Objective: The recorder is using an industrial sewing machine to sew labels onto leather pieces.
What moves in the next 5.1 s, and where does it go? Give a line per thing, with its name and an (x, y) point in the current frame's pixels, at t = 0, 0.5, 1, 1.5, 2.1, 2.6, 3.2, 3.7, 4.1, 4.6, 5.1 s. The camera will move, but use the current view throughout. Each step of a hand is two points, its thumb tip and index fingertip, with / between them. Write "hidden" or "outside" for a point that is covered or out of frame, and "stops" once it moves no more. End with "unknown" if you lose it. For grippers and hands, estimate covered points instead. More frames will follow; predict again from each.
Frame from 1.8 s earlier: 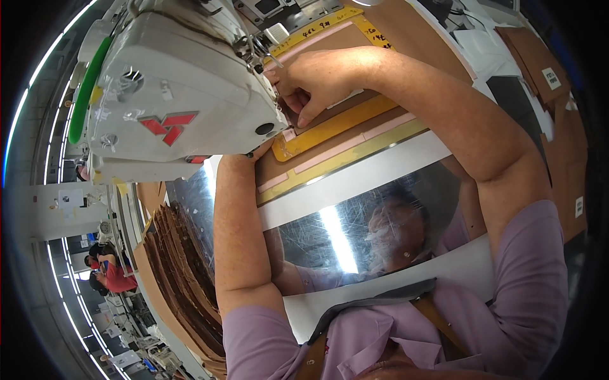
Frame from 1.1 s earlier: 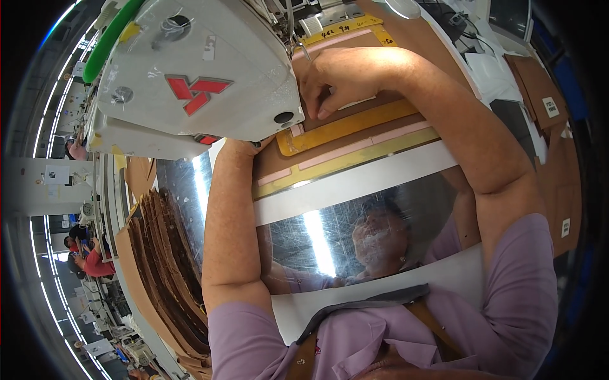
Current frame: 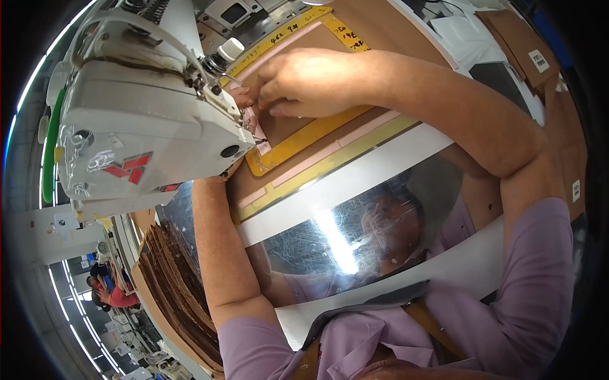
brown leather panel with labelled pocket: (290, 123) (293, 122) (294, 119) (295, 117) (298, 112) (296, 109) (312, 141) (323, 167) (330, 186) (331, 153) (334, 148)
yellow sewing template frame: (297, 90) (303, 90) (294, 89) (297, 88) (298, 84) (302, 91) (317, 112) (328, 134) (330, 150) (331, 148) (331, 145)
left hand: (249, 121)/(248, 98) (242, 172)/(233, 159) (316, 170)/(273, 134) (324, 167)/(275, 137) (328, 161)/(281, 136) (336, 171)/(289, 142) (344, 222)/(306, 174) (349, 248)/(314, 205) (340, 243)/(312, 200) (329, 206)/(293, 156) (334, 206)/(305, 149)
right hand: (282, 124)/(263, 111) (266, 121)/(252, 88) (264, 122)/(249, 88) (268, 118)/(251, 85) (268, 112)/(252, 84) (268, 108)/(256, 89) (288, 130)/(266, 109) (302, 161)/(280, 131) (320, 182)/(291, 147) (370, 166)/(343, 117) (375, 170)/(355, 102)

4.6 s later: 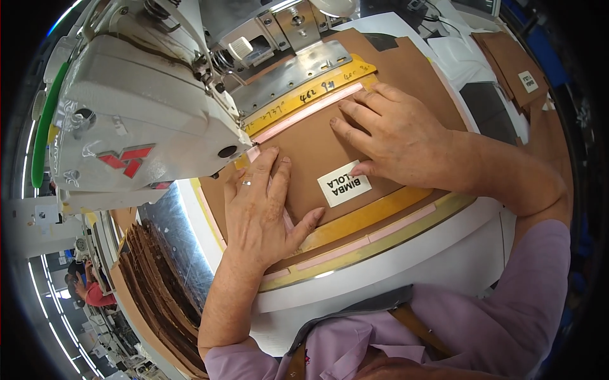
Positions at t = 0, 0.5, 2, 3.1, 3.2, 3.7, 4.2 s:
brown leather panel with labelled pocket: (324, 161) (327, 157) (316, 168) (320, 161) (322, 159) (326, 157) (354, 155)
left hand: (318, 212)/(286, 162) (323, 213)/(298, 155) (308, 213)/(293, 159) (300, 215)/(282, 158) (303, 213)/(283, 158) (321, 193)/(293, 142) (354, 159)/(348, 115)
right hand: (360, 176)/(338, 127) (364, 180)/(350, 114) (325, 175)/(299, 124) (375, 165)/(361, 114) (376, 164)/(363, 115) (381, 169)/(359, 120) (387, 175)/(363, 129)

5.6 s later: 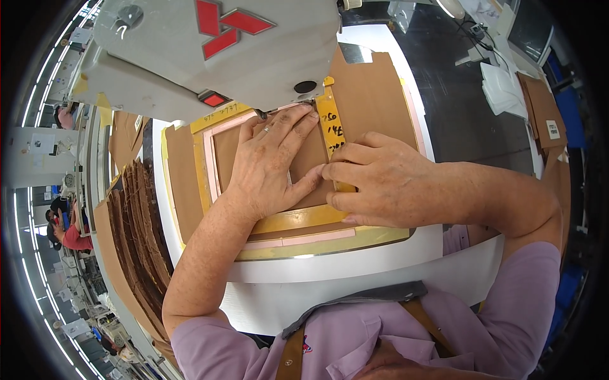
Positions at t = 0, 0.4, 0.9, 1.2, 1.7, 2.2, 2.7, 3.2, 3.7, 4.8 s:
brown leather panel with labelled pocket: (306, 160) (308, 153) (309, 146) (288, 119) (271, 114) (274, 115) (223, 126) (225, 113) (283, 87) (318, 229)
yellow sewing template frame: (274, 157) (273, 153) (272, 130) (269, 114) (265, 99) (269, 104) (212, 120) (224, 113) (283, 93) (283, 93)
left hand: (317, 169)/(312, 117) (309, 161)/(311, 117) (310, 163)/(314, 128) (305, 172)/(309, 141) (307, 154)/(307, 121) (283, 205)/(267, 164) (253, 232)/(232, 200) (218, 213)/(201, 190) (209, 185)/(187, 160) (235, 261)/(221, 260)
right hand: (350, 219)/(342, 200) (351, 213)/(338, 195) (346, 190)/(332, 169) (345, 175)/(328, 150) (341, 142)/(332, 114) (341, 127)/(327, 98) (308, 138)/(293, 107) (309, 125)/(304, 92) (388, 81)/(404, 63) (421, 211)/(435, 212)

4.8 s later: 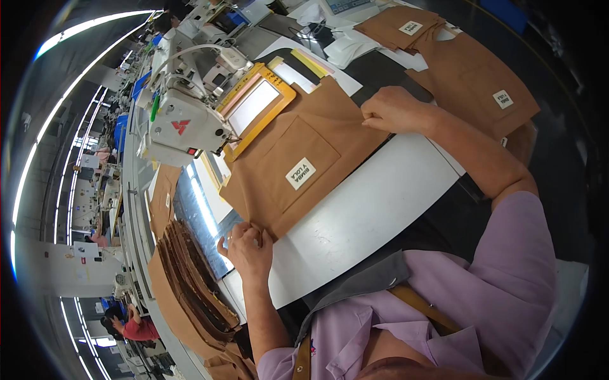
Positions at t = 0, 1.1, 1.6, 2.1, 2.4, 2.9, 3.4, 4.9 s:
brown leather panel with labelled pocket: (300, 160) (453, 68) (463, 92) (474, 86) stops
translucent white backing strip: hidden hidden hidden hidden hidden (347, 50) (345, 50) (278, 165)
left hand: (268, 234)/(258, 237) (417, 138)/(423, 122) (397, 196)/(403, 179) (327, 194)/(319, 179) (329, 193)/(321, 178) (331, 193)/(322, 177) (331, 193)/(323, 177) (272, 163)/(274, 159)
right hand: (365, 122)/(377, 118) (506, 19)/(505, 17) (495, 63)/(493, 57) (378, 34)/(382, 31) (362, 37)/(365, 34) (349, 43)/(348, 42) (350, 44)/(351, 40) (283, 161)/(278, 156)

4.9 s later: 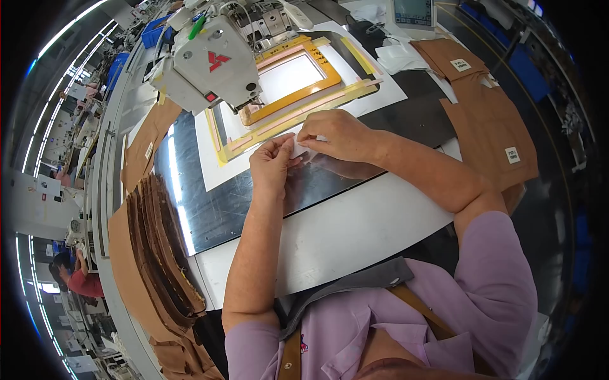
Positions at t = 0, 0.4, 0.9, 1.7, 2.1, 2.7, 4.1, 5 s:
translucent white backing strip: (300, 144) (293, 136) (305, 119) (314, 123) (300, 123) (293, 116) (294, 114) (303, 111)
left hand: (294, 140)/(294, 137) (267, 135)/(267, 132) (269, 130)/(268, 130) (269, 132)/(266, 135) (278, 123)/(276, 124) (273, 136)/(266, 123) (306, 137)/(273, 114) (305, 138)/(274, 116)
right hand: (309, 142)/(305, 135) (311, 126)/(313, 120) (335, 102)/(347, 99) (391, 63)/(393, 52) (308, 119)/(298, 108) (332, 124)/(317, 108) (317, 133)/(318, 99) (314, 124)/(327, 96)

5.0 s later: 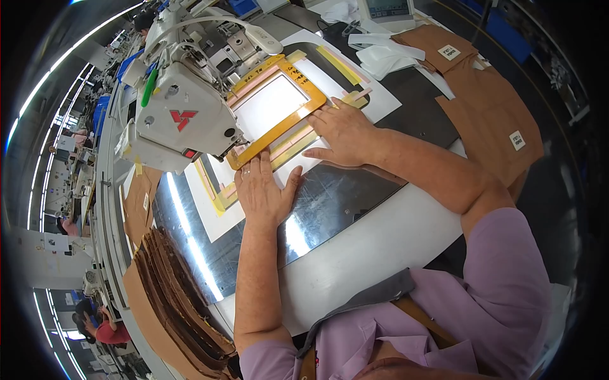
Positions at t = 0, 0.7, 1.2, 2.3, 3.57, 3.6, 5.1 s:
plain brown leather panel: (150, 318) (150, 318) (150, 318) (143, 313) (331, 238) (330, 236) (292, 141)
left hand: (298, 169)/(262, 150) (300, 169)/(261, 150) (279, 167)/(242, 163) (132, 293)/(133, 289) (286, 193)/(273, 176) (279, 193)/(269, 182) (202, 135)/(195, 129)
right hand: (305, 153)/(313, 117) (305, 157)/(307, 117) (319, 119)/(332, 92) (328, 104)/(328, 91) (357, 152)/(356, 150) (360, 147)/(361, 145) (288, 59)/(289, 60)

